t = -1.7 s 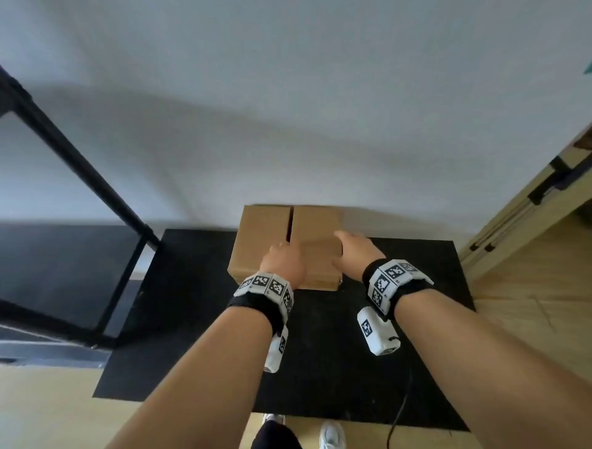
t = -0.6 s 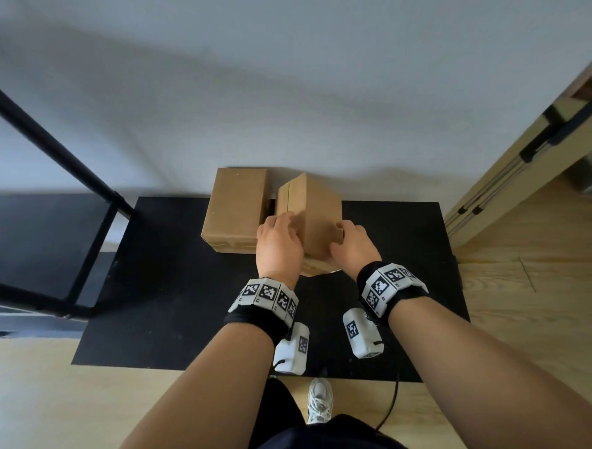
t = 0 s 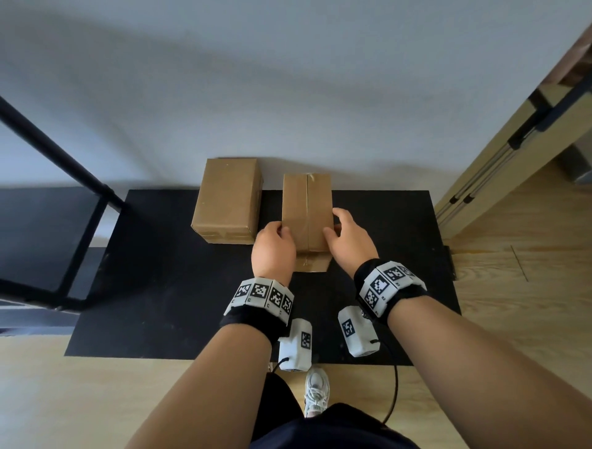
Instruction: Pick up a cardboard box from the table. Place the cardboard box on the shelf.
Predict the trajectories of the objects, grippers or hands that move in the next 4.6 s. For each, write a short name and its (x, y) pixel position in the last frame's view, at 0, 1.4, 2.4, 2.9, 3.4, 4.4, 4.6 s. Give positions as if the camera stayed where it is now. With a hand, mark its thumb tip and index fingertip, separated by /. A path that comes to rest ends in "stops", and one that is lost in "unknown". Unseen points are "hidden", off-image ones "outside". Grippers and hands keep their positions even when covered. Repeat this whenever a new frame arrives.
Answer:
brown cardboard box with shipping label: (307, 218) (311, 197) outside outside outside outside outside
left hand: (282, 224)/(278, 219) (294, 208)/(279, 201) (250, 12)/outside (232, 8)/outside outside outside (210, 9)/outside
right hand: (325, 225)/(333, 207) (336, 199)/(338, 191) outside outside outside outside outside

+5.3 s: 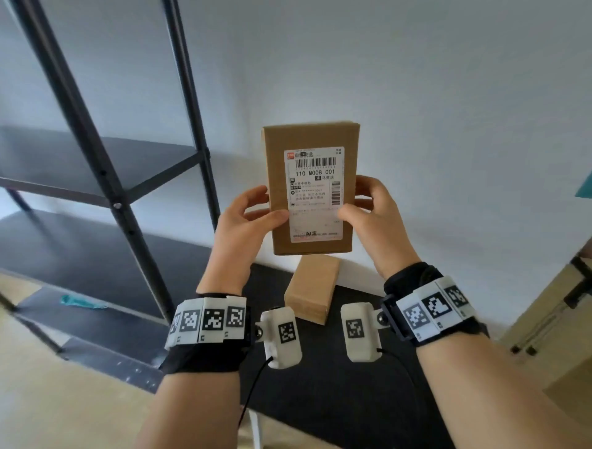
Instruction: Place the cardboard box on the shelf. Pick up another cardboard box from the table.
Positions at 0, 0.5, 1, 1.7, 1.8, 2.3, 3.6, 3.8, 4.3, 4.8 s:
brown cardboard box with shipping label: (312, 188) (25, 283) outside outside outside outside outside outside outside hidden
left hand: (285, 211)/(270, 187) outside outside outside outside outside outside outside outside outside
right hand: (340, 205)/(344, 180) (62, 286)/(74, 261) outside outside outside outside outside outside outside outside

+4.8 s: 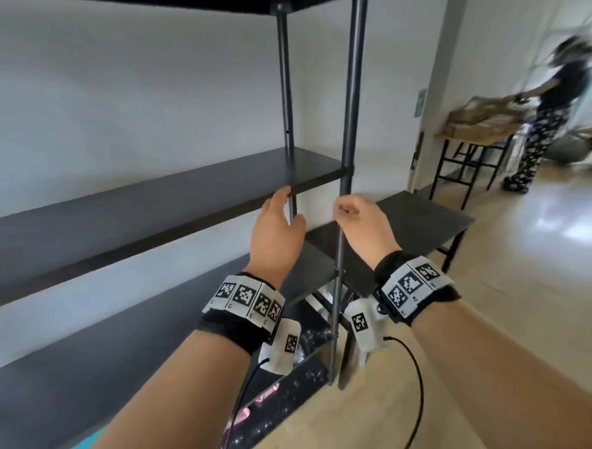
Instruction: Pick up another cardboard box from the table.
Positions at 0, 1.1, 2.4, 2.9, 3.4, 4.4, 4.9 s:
brown cardboard box with shipping label: (354, 212) (354, 212) (359, 210) (362, 210) (369, 217) (368, 226) (366, 222)
left hand: (295, 213)/(284, 185) (384, 205)/(373, 200) (368, 217)/(358, 213) (367, 199)/(363, 197) (375, 215)/(363, 210) (371, 222)/(357, 221) (374, 219)/(363, 222)
right hand: (336, 211)/(333, 202) (410, 196)/(407, 197) (382, 205)/(374, 202) (377, 198)/(378, 207) (385, 207)/(383, 213) (383, 210)/(379, 213) (383, 213)/(378, 216)

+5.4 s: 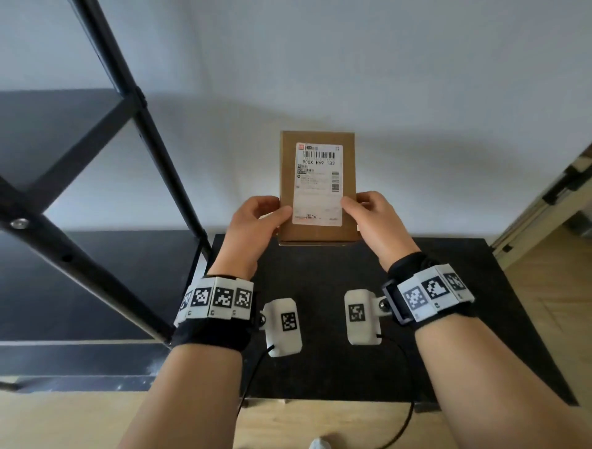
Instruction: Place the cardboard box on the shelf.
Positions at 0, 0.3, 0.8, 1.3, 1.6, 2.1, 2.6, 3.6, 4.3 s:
brown cardboard box with shipping label: (318, 188) (327, 137) (333, 115) (329, 118) (325, 113) (308, 126) (240, 203) outside outside
left hand: (289, 207)/(279, 199) (288, 165)/(279, 149) (282, 153)/(274, 127) (280, 151)/(274, 130) (285, 135)/(281, 129) (269, 139)/(268, 143) (198, 226)/(194, 210) outside outside
right hand: (343, 195)/(347, 196) (354, 154)/(352, 143) (362, 146)/(366, 121) (362, 147)/(363, 122) (361, 136)/(358, 117) (344, 142)/(342, 131) (275, 218)/(288, 188) outside outside

